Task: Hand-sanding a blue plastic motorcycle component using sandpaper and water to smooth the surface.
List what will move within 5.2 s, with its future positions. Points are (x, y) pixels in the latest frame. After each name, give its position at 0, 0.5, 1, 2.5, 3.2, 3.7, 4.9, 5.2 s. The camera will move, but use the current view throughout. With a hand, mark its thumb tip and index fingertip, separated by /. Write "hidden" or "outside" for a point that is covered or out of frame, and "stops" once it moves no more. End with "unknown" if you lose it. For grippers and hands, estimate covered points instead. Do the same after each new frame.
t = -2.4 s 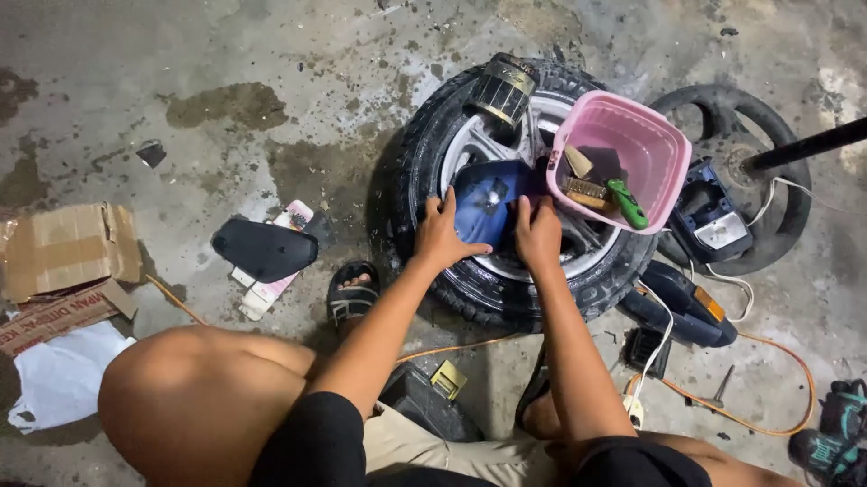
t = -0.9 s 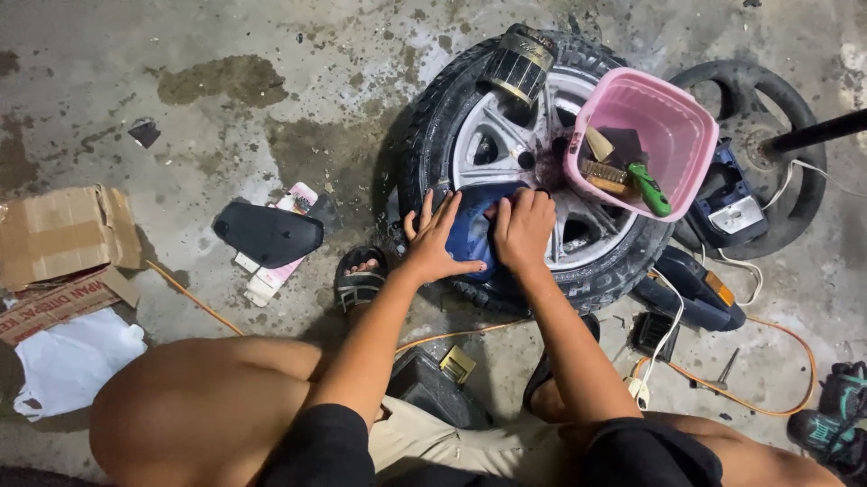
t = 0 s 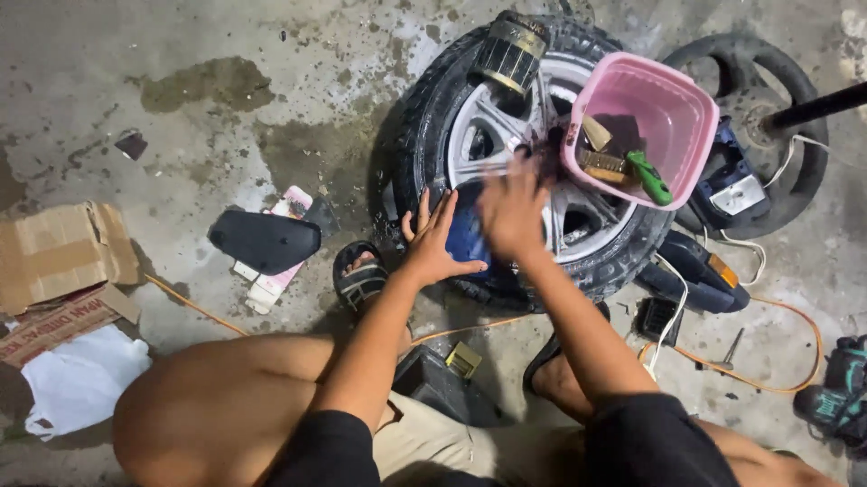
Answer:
blue plastic motorcycle cover: (469, 227) (471, 228) (477, 228) (477, 230) (488, 224) (487, 224) (490, 218) (483, 221)
right hand: (484, 195)/(485, 166) (480, 202)/(481, 173) (491, 196)/(495, 170) (497, 213)/(491, 181) (513, 208)/(531, 219) (520, 235)/(516, 214) (485, 234)/(469, 214) (494, 218)/(479, 197)

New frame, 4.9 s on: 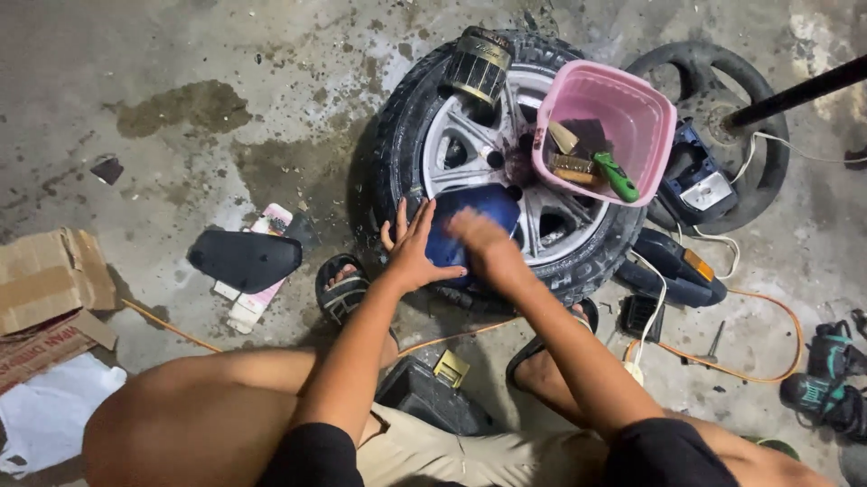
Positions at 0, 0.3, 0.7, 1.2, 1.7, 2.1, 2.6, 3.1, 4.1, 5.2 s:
blue plastic motorcycle cover: (466, 225) (457, 228) (467, 221) (464, 220) (468, 222) (461, 237) (461, 239) (451, 237) (446, 236) (576, 354)
reddish-brown sandpaper piece: hidden hidden (447, 240) (447, 238) (450, 232) (494, 198) hidden hidden hidden (524, 234)
left hand: (462, 274)/(432, 201) (459, 276)/(431, 201) (462, 275)/(433, 203) (464, 275)/(433, 202) (463, 275)/(433, 203) (463, 275)/(433, 202) (464, 278)/(432, 205) (463, 276)/(431, 203) (460, 275)/(432, 202) (520, 213)/(520, 184)
right hand: (463, 241)/(445, 222) (471, 225)/(454, 205) (464, 258)/(442, 239) (464, 248)/(444, 239) (458, 244)/(443, 231) (502, 214)/(491, 198) (495, 220)/(479, 203) (490, 218)/(474, 204) (479, 229)/(458, 218) (524, 259)/(522, 212)

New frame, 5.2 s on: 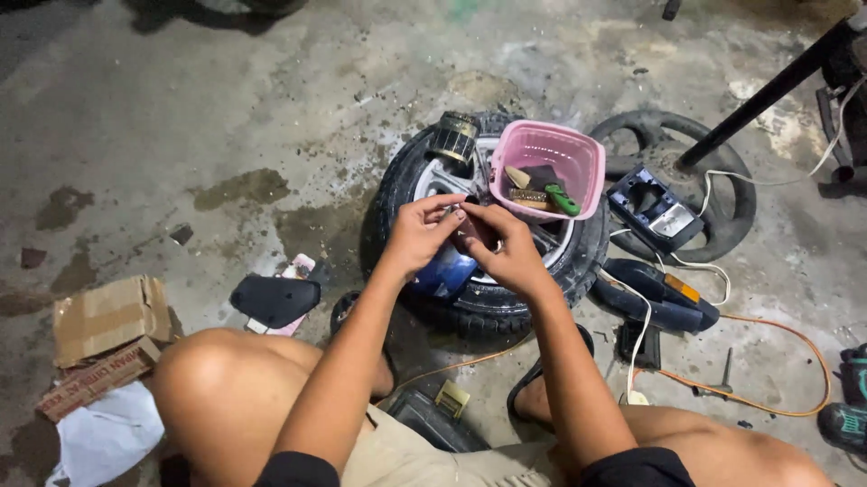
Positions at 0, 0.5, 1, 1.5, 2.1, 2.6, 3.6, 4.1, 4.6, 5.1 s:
reddish-brown sandpaper piece: (467, 227) (565, 210) (573, 206) (578, 200) (545, 214) (537, 220) (530, 226) (537, 205) (557, 174) (530, 153)
left hand: (464, 213)/(462, 193) (532, 225)/(555, 192) (542, 202)/(563, 184) (559, 230)/(561, 198) (545, 215)/(538, 198) (518, 202)/(520, 183) (525, 216)/(527, 206) (436, 191)/(458, 208) (417, 221)/(418, 215) (417, 223)/(427, 215)
right hand: (467, 244)/(459, 207) (569, 216)/(583, 216) (581, 203)/(577, 217) (575, 199)/(591, 212) (541, 209)/(543, 214) (537, 211)/(537, 216) (527, 217)/(524, 218) (539, 196)/(538, 202) (553, 168)/(560, 165) (535, 144)/(536, 151)

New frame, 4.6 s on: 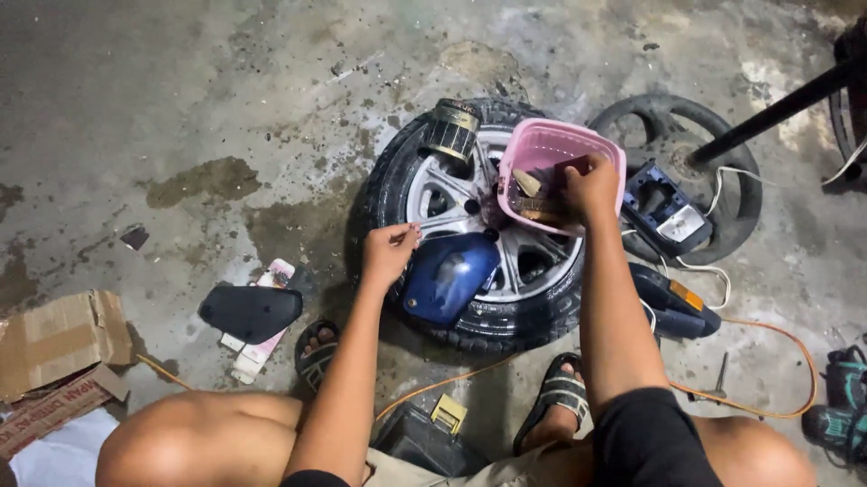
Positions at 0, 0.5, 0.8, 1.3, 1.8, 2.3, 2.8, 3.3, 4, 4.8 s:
blue plastic motorcycle cover: (450, 276) (450, 276) (450, 276) (450, 276) (457, 280) (452, 275) (440, 256) (429, 244) (419, 241) (454, 320)
reddish-brown sandpaper piece: (569, 176) (544, 155) (447, 217) (447, 213) (566, 175) (553, 160) (480, 212) (460, 242) (468, 211) (468, 256)
left hand: (415, 232)/(416, 223) (417, 237)/(427, 227) (440, 232)/(445, 231) (430, 241)/(422, 210) (457, 308)/(435, 244) (443, 327)/(425, 249) (455, 303)/(419, 239) (453, 297)/(421, 229) (452, 292)/(419, 230) (455, 235)/(445, 219)
right hand: (565, 169)/(573, 166) (550, 146)/(550, 153) (440, 218)/(441, 214) (442, 221)/(443, 210) (561, 168)/(564, 173) (562, 148)/(563, 155) (470, 217)/(476, 205) (457, 269)/(450, 248) (461, 229)/(460, 212) (478, 242)/(488, 233)

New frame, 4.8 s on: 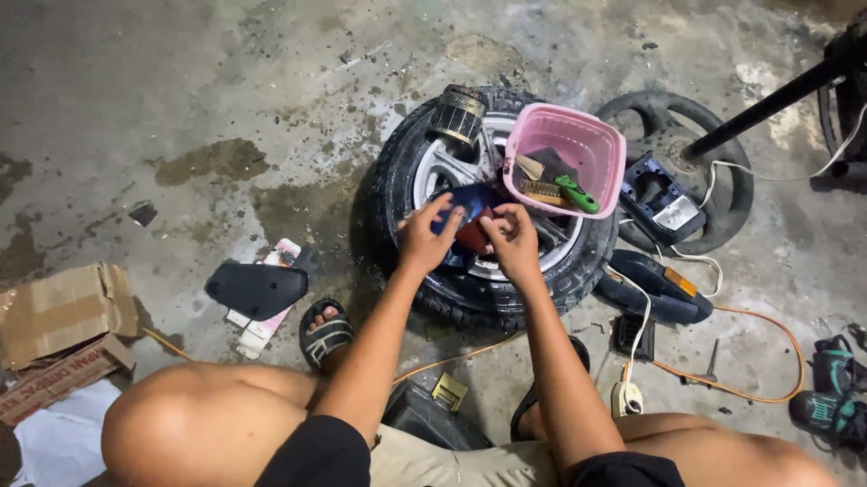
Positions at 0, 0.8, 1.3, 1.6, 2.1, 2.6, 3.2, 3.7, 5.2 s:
reddish-brown sandpaper piece: (474, 233) (481, 219) (478, 219) (481, 219) (472, 225) (473, 223) (456, 200) (473, 204) (477, 251)
left hand: (462, 210)/(453, 197) (476, 196)/(481, 207) (483, 208)/(485, 202) (488, 209)/(487, 198) (479, 216)/(474, 228) (481, 212)/(475, 223) (458, 184)/(458, 202) (477, 194)/(476, 203) (472, 217)/(480, 207)
right hand: (485, 219)/(494, 211) (490, 216)/(487, 204) (484, 210)/(482, 196) (488, 208)/(485, 193) (478, 213)/(470, 203) (481, 215)/(474, 201) (458, 225)/(472, 205) (461, 219)/(474, 252) (489, 259)/(472, 227)

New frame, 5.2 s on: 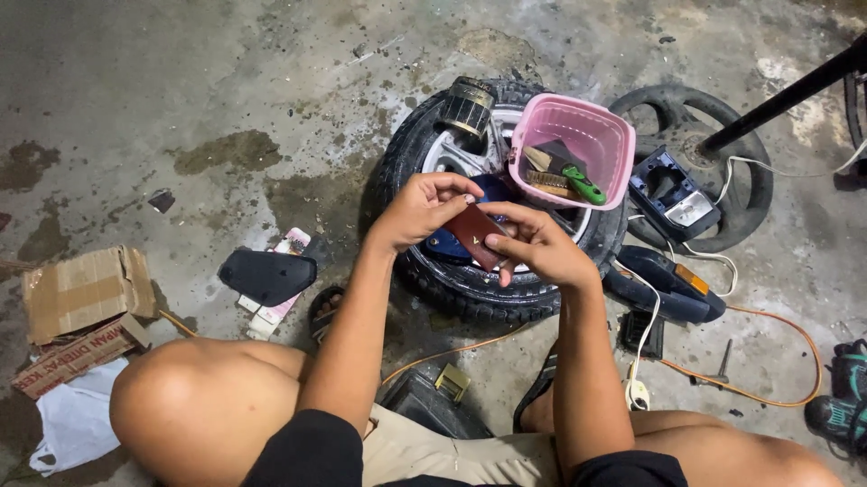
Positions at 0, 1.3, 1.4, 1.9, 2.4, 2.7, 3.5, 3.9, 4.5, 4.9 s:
reddish-brown sandpaper piece: (477, 234) (481, 210) (478, 212) (459, 201) (464, 205) (462, 203) (399, 207) (384, 206) (392, 203) (412, 199)
left hand: (472, 201)/(481, 191) (477, 196)/(469, 187) (472, 196)/(463, 187) (454, 186)/(446, 175) (459, 189)/(453, 180) (454, 187)/(447, 179) (408, 198)/(405, 186) (377, 188)/(375, 177) (386, 189)/(385, 176) (410, 189)/(405, 177)
right hand: (489, 242)/(473, 210) (473, 220)/(484, 193) (485, 218)/(495, 194) (505, 237)/(519, 210) (518, 228)/(521, 212) (516, 215)/(522, 214) (400, 217)/(398, 200) (428, 210)/(392, 176) (579, 147)/(584, 129) (519, 139)/(519, 122)

